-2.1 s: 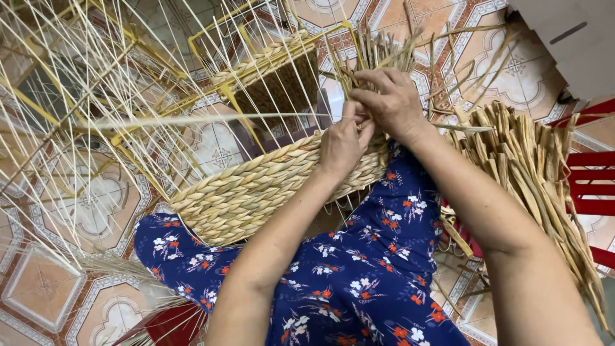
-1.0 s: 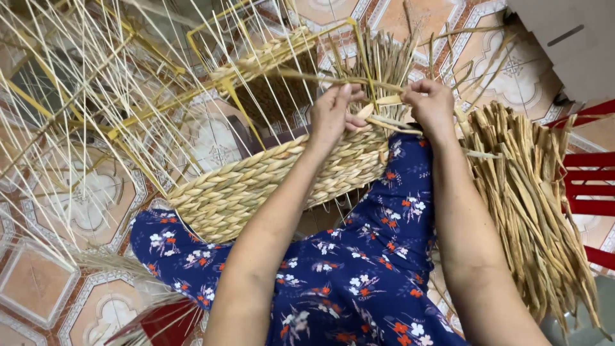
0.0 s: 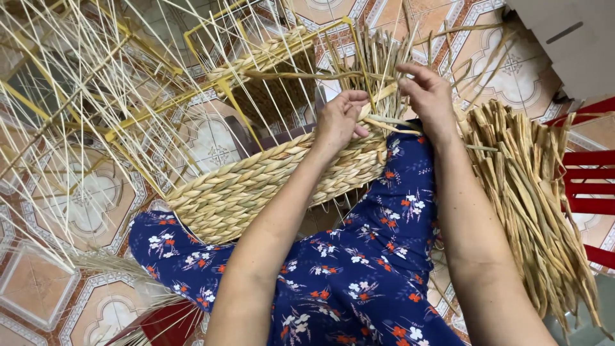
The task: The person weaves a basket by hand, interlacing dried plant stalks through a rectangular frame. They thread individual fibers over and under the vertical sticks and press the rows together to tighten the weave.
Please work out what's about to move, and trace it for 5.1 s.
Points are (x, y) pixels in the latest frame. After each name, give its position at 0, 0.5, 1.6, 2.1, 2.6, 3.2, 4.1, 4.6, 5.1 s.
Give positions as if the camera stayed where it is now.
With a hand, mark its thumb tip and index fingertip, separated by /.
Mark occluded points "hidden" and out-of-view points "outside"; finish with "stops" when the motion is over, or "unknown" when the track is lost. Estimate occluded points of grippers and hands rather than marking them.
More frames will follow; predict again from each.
dried plant stalk: (317, 76) (369, 61) (243, 130) (282, 150) (317, 144) (292, 149) (288, 145) (316, 168) (309, 165)
left hand: (358, 106)/(362, 97) (335, 94)/(332, 80) (372, 108)/(378, 101) (366, 102)/(373, 105) (371, 102)/(362, 102) (362, 102)/(362, 109) (364, 103)/(354, 102) (355, 105)/(350, 94) (360, 106)/(355, 99)
right hand: (401, 80)/(396, 73) (426, 81)/(430, 85) (385, 120)/(392, 107) (378, 105)/(373, 102) (375, 106)/(376, 99) (375, 110)/(371, 113) (371, 114)/(370, 113) (372, 113)/(377, 102) (380, 111)/(371, 94)

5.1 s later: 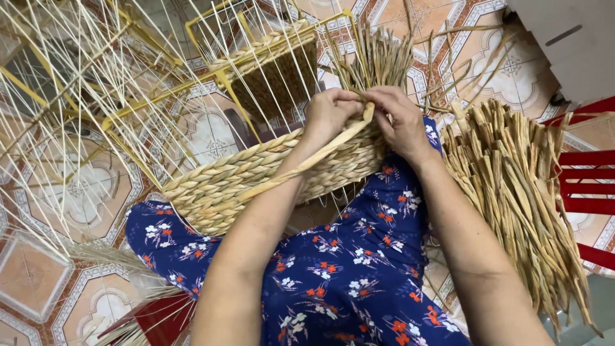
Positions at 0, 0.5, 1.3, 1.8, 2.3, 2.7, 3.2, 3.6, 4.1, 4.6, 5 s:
dried plant stalk: (307, 161) (266, 163) (289, 109) (274, 106) (227, 90) (240, 153) (233, 143) (309, 181) (330, 132) stops
long golden dried stalk: hidden hidden hidden hidden hidden hidden hidden hidden hidden (507, 173) (531, 156)
left hand: (359, 103)/(354, 96) (356, 105)/(352, 104) (323, 124)/(331, 125) (352, 73)/(357, 80) (326, 118)/(321, 108) (335, 116)/(337, 108) (339, 97)/(338, 89) (340, 112)/(342, 95) (308, 128)/(301, 124) (309, 133)/(304, 128) (306, 137)/(305, 133)
right hand: (380, 107)/(370, 91) (367, 107)/(359, 90) (364, 102)/(363, 92) (372, 90)/(368, 89) (360, 98)/(359, 92) (374, 75)/(373, 75) (350, 99)/(350, 94) (345, 101)/(347, 100) (429, 78)/(430, 65) (498, 181)/(506, 181) (534, 168)/(525, 165)

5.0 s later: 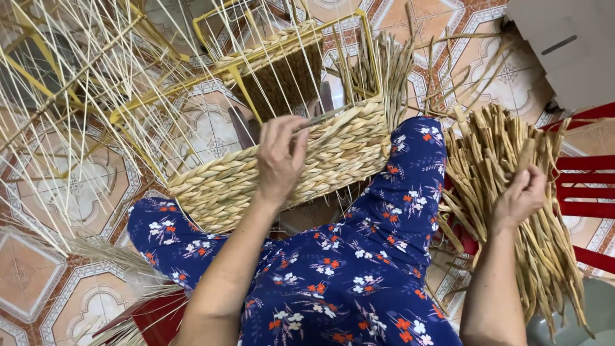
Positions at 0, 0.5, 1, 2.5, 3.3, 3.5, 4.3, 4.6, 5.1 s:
long golden dried stalk: (526, 161) (353, 154) (16, 209) (230, 191) (252, 63) (299, 42) (230, 136) (221, 161) (225, 117)
left hand: (307, 132)/(306, 128) (333, 122)/(352, 125) (116, 117)/(113, 81) (323, 130)/(336, 104) (329, 93)/(337, 83) (326, 83)/(338, 96) (311, 121)/(317, 113) (312, 125)/(310, 111) (314, 106)/(320, 113)
right hand: (528, 173)/(520, 170) (358, 160)/(349, 153) (378, 106)/(373, 98) (349, 89)/(357, 86) (343, 98)/(346, 93) (342, 94)/(343, 95) (338, 96)/(340, 92) (337, 92)/(333, 87) (328, 101)/(329, 94)

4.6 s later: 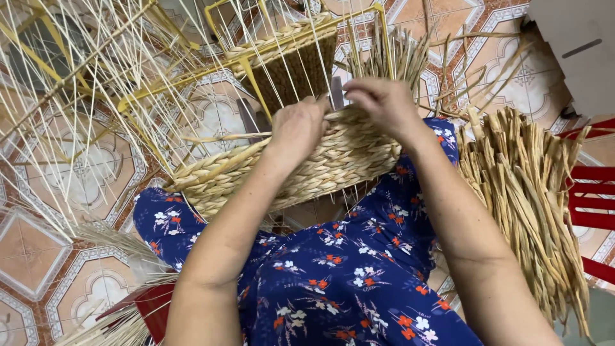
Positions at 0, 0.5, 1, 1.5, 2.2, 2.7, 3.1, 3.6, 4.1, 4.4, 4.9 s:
woven basket on yellow frame: (277, 150) (279, 151) (288, 151) (279, 152) (283, 154) (282, 154) (290, 153) stops
long golden dried stalk: (231, 160) (235, 115) (157, 95) (212, 185) (189, 233) (186, 255) (180, 259) (210, 203) (217, 127) (221, 101) (170, 166)
left hand: (324, 125)/(323, 111) (327, 107)/(332, 114) (275, 69)/(300, 49) (307, 119)/(302, 116) (307, 111)/(296, 107) (326, 114)/(329, 116) (291, 125)/(284, 122) (293, 126)/(296, 120) (302, 115)/(303, 125) (276, 86)/(299, 101) (279, 144)/(269, 137)
right hand: (351, 93)/(347, 88) (341, 102)/(343, 95) (336, 105)/(333, 104) (332, 99)/(332, 99) (317, 114)/(316, 106) (321, 108)/(321, 107) (319, 106)/(319, 105) (314, 119)/(308, 109) (315, 114)/(315, 106) (316, 109)/(315, 105) (309, 121)/(304, 117)

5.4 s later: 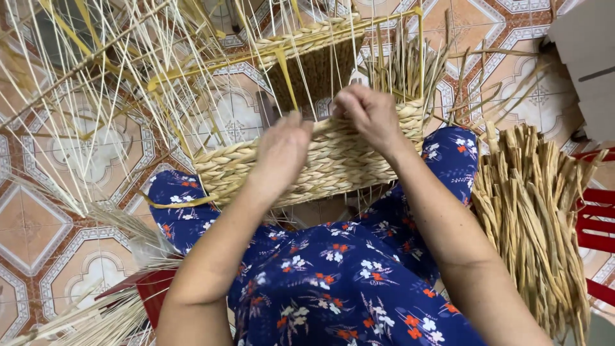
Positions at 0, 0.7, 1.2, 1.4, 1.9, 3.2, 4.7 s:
long golden dried stalk: (192, 203) (182, 201) (182, 207) (176, 209) (207, 118) (276, 156) (153, 222)
left hand: (290, 137)/(305, 120) (316, 99)/(312, 101) (285, 133)/(279, 128) (312, 155)/(307, 117) (298, 130)/(283, 126) (290, 110)/(286, 99) (294, 123)/(294, 126)
right hand: (339, 98)/(334, 101) (327, 105)/(326, 105) (318, 114)/(317, 112) (323, 104)/(321, 101) (307, 115)/(312, 112) (309, 115)/(309, 112) (298, 117)/(297, 114)

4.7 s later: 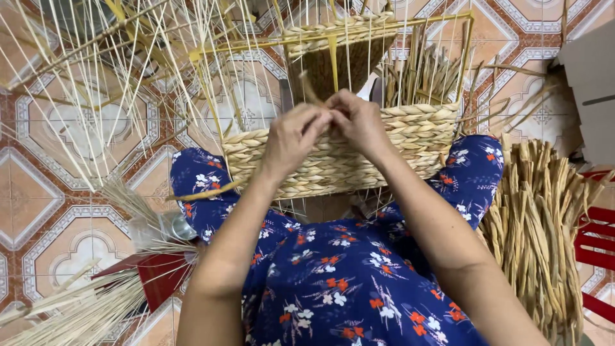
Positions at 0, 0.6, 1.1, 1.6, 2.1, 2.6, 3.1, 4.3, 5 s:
long golden dried stalk: (216, 191) (278, 167) (278, 167) (278, 167) (278, 167) (278, 167) (278, 167) (202, 100) (140, 87)
thin pale dried stalk: hidden hidden (497, 216) (410, 150) (285, 159) (160, 111) (163, 118) (147, 106) (161, 121)
left hand: (325, 116)/(323, 120) (278, 124)/(272, 120) (263, 122)/(263, 117) (342, 151)/(347, 136) (141, 101)/(154, 88) (306, 120)/(307, 109) (317, 124)/(316, 115) (301, 121)/(288, 115) (274, 123)/(259, 97)
right hand: (327, 111)/(327, 107) (438, 112)/(441, 107) (494, 224)/(497, 222) (432, 168)/(433, 162) (371, 181)/(365, 174) (332, 114)/(330, 95) (338, 125)/(339, 123) (306, 115)/(311, 111) (304, 117)/(302, 114)

